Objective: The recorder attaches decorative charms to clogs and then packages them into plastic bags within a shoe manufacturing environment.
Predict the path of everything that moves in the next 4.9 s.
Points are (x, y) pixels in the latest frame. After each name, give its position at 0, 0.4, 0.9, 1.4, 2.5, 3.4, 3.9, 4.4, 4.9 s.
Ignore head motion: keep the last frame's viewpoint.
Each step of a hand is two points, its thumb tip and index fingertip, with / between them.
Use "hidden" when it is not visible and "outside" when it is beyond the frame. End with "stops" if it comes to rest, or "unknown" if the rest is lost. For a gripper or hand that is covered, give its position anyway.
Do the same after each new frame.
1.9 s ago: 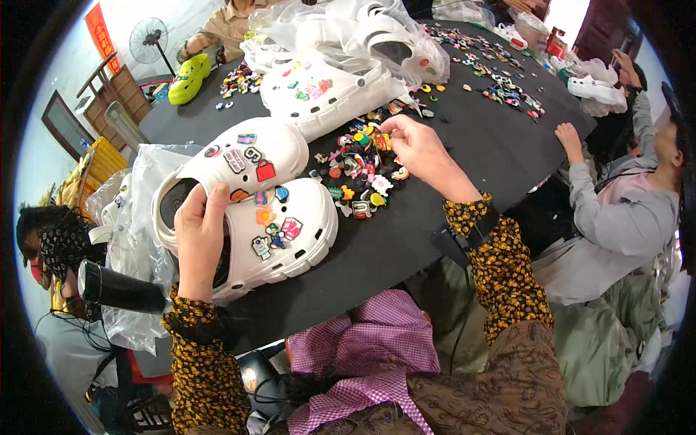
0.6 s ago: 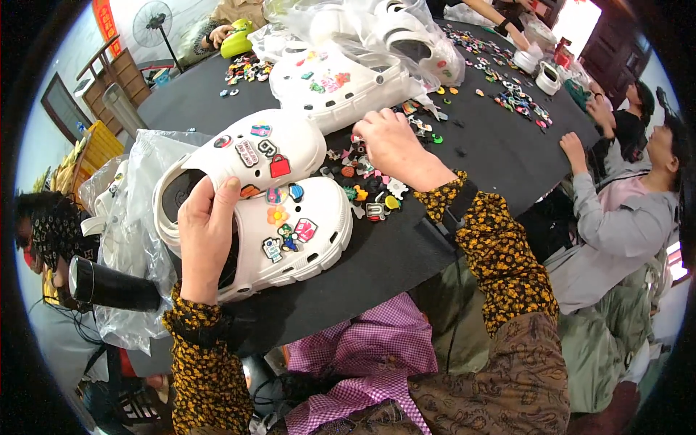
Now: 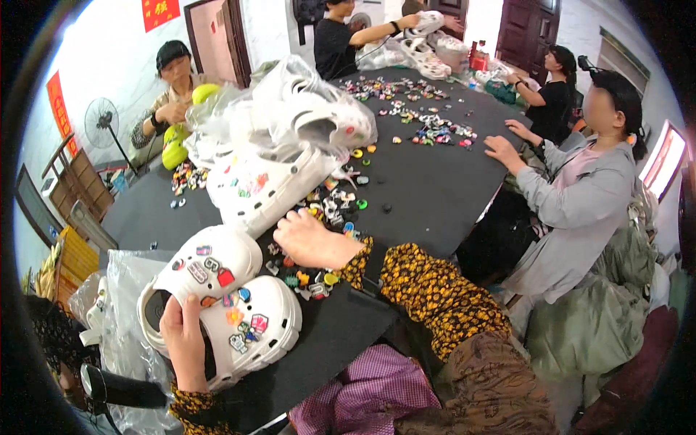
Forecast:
white clog with red bag charm: (204, 272) (203, 268) (198, 264) (206, 262) (189, 275) (182, 268) (185, 265) stops
small green shoe charm: hidden hidden (271, 233) (271, 227) (204, 255) (201, 265) (205, 259) (205, 262) (207, 266)
left hand: (189, 294)/(193, 291) (196, 291)/(200, 291) (192, 285)/(198, 293) (199, 293)/(206, 283) (198, 293)/(205, 278) (176, 271)/(195, 263) (186, 274)/(201, 261) (183, 274)/(198, 258) (192, 277)/(202, 265)
right hand: (289, 246)/(288, 242) (288, 246)/(287, 239) (278, 235)/(274, 229) (282, 234)/(273, 220) (219, 255)/(206, 247) (220, 277)/(210, 270) (223, 262)/(212, 261) (237, 286)/(213, 268) (240, 292)/(216, 268)

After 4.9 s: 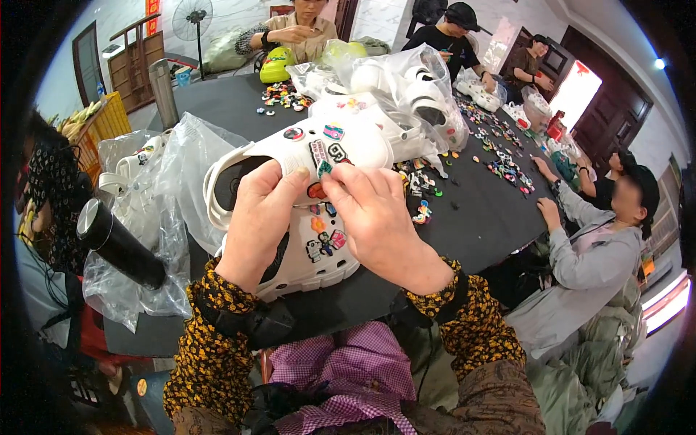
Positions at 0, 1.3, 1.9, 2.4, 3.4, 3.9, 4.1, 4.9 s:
white clog with red bag charm: (302, 157) (299, 157) (307, 161) (293, 163) (316, 169) (402, 172) (448, 167) (440, 234)
white clog with flower and cartoon charms: (312, 250) (312, 250) (312, 250) (312, 250) (306, 246) (354, 246) (394, 238) (396, 257)
small green shoe charm: (324, 169) (324, 165) (326, 174) (330, 171) (318, 175) (366, 177) (406, 173) (420, 182)
left hand: (304, 171)/(316, 166) (295, 163)/(306, 163) (305, 175)/(315, 173) (305, 178)/(301, 194) (274, 216)/(282, 189) (299, 198)/(301, 192) (348, 192)/(350, 187) (189, 161)/(170, 124)
right hand: (343, 212)/(335, 175) (345, 207)/(326, 195) (348, 216)/(337, 206) (351, 209)/(339, 203) (357, 217)/(355, 198) (402, 239)/(407, 194) (443, 230)/(453, 191) (434, 255)/(440, 226)

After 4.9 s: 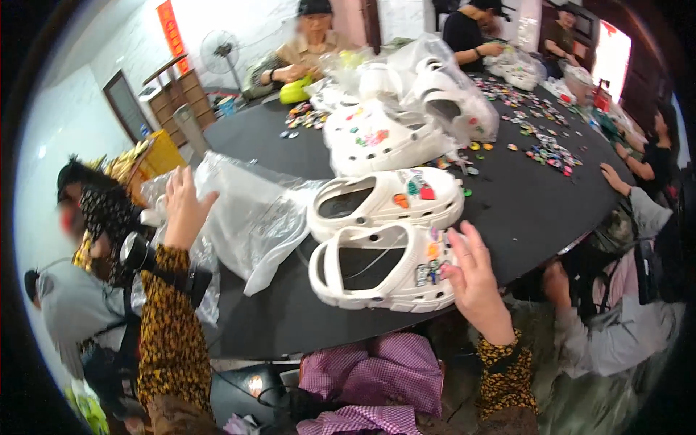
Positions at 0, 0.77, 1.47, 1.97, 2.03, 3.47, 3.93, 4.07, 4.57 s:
clear plastic bag with printed label: (256, 217) (258, 218) (241, 258) (294, 365) (297, 369) (348, 370) (333, 374) (327, 382) (351, 380)
left hand: (213, 194)/(190, 166) (211, 177)/(210, 179) (135, 275)/(114, 230) (223, 356)/(215, 335) (233, 358)/(228, 339) (327, 426)/(322, 365) (301, 387)/(292, 358) (304, 401)/(301, 374) (336, 405)/(336, 359)
right hand: (449, 267)/(453, 234) (452, 265)/(459, 235) (416, 280)/(463, 209) (393, 422)/(341, 332) (374, 420)/(334, 345) (331, 416)/(322, 401) (351, 422)/(351, 398) (365, 410)/(376, 380) (378, 399)/(384, 391)

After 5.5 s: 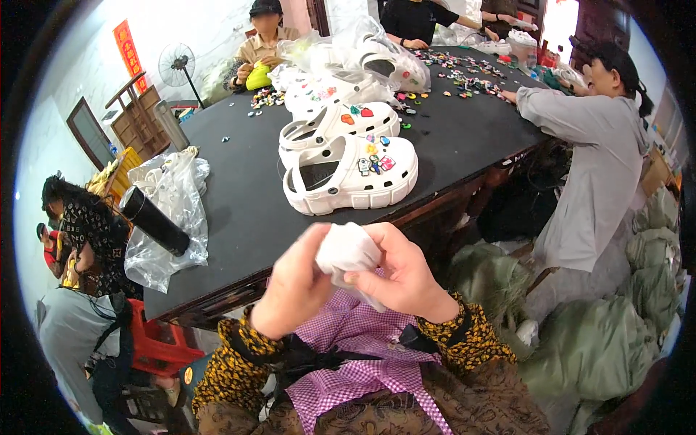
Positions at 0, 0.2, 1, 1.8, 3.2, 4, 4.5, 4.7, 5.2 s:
white clog with flower and cartoon charms: (351, 174) (351, 174) (353, 174) (354, 176) (351, 176) (345, 176) (345, 176) (345, 176) (353, 188)
clear plastic bag with printed label: (348, 252) (302, 186) (321, 169) hidden hidden (315, 167) (315, 167) (315, 167) (322, 169)
left hand: (329, 269)/(327, 225) (279, 189)/(269, 162) (312, 165)/(324, 161) (332, 156)/(334, 159) (357, 161)/(342, 139) (271, 162)/(270, 153) (259, 163)/(263, 161) (259, 170)/(265, 169) (258, 178)/(264, 179)
right hand: (350, 278)/(347, 242) (374, 231)/(367, 199) (385, 181)/(381, 158) (375, 193)/(369, 165) (375, 197)/(370, 166) (490, 105)/(468, 70) (367, 129)/(355, 110) (343, 143)/(326, 120) (340, 150)/(331, 142)

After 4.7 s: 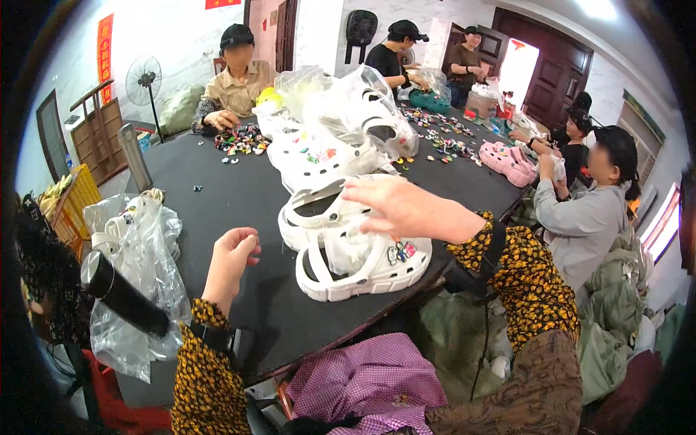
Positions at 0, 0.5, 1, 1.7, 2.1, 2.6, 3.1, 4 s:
white clog with red bag charm: (326, 207) (340, 200) (412, 160) (470, 160) stops
white clog with flower and cartoon charms: (364, 261) (358, 263) (414, 221) (449, 173) stops
clear plastic bag with printed label: (346, 252) (339, 249) (414, 195) hidden hidden hidden hidden hidden
clear plastic shoe bag: (321, 158) (321, 158) (321, 158) (321, 158) (326, 159) (317, 176) (304, 215) (299, 214)
white clog with green shirt charm: (319, 160) (319, 160) (319, 160) (319, 160) (321, 161) (279, 172) (277, 208) (268, 214)
white clog with football charm: hidden hidden hidden hidden hidden (330, 165) (323, 184) (313, 179)
left hand: (252, 238)/(256, 235) (248, 245)/(253, 245) (243, 250)/(249, 250) (246, 254)/(253, 253) (248, 256)/(254, 254) (236, 243)/(243, 239) (263, 256)/(268, 272) (264, 250)/(272, 268)
right hand: (367, 223)/(350, 195) (352, 225)/(341, 214) (428, 178)/(419, 171) (387, 167)/(389, 148) (381, 160)/(383, 160) (297, 218)/(297, 211) (347, 228)/(344, 223) (309, 221)/(307, 217)

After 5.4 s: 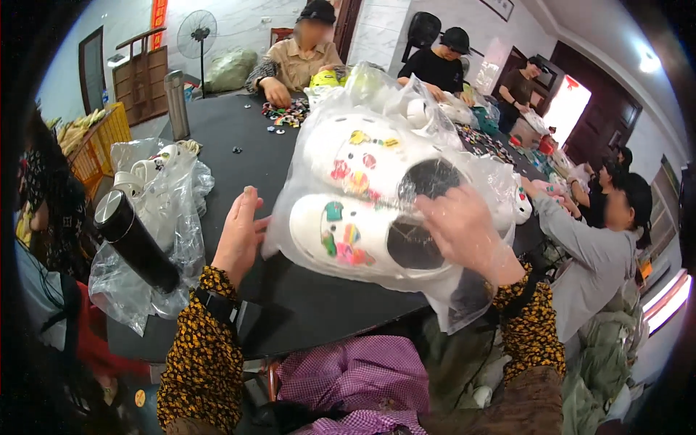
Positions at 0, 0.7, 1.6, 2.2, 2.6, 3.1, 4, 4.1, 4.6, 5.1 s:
clear plastic shoe bag: (375, 201) (321, 213) (266, 197) (283, 169) stops
white clog with green shirt charm: (364, 239) (401, 268) (450, 234) (353, 227) (298, 238) (288, 239) (317, 196) (314, 197) (289, 192) (289, 192)
white clog with football charm: (381, 163) (418, 194) (479, 189) (430, 206) (393, 236) (357, 252) (317, 253) (317, 255) (332, 260) (334, 257)
left hand: (246, 187)/(255, 193) (220, 149)/(226, 152) (166, 138)/(153, 130) (300, 196)/(300, 189) (277, 227)/(272, 217) (329, 246)/(287, 242) (287, 214)/(287, 203) (285, 219)/(285, 203) (297, 233)/(292, 217) (294, 230)/(293, 214)
right hand: (431, 223)/(420, 202) (466, 250)/(461, 228) (495, 234)/(495, 213) (415, 230)/(404, 223) (340, 299)/(325, 281) (443, 207)/(434, 200) (448, 204)/(438, 199) (428, 208)/(417, 203) (340, 204)/(329, 200) (330, 198)/(323, 195)

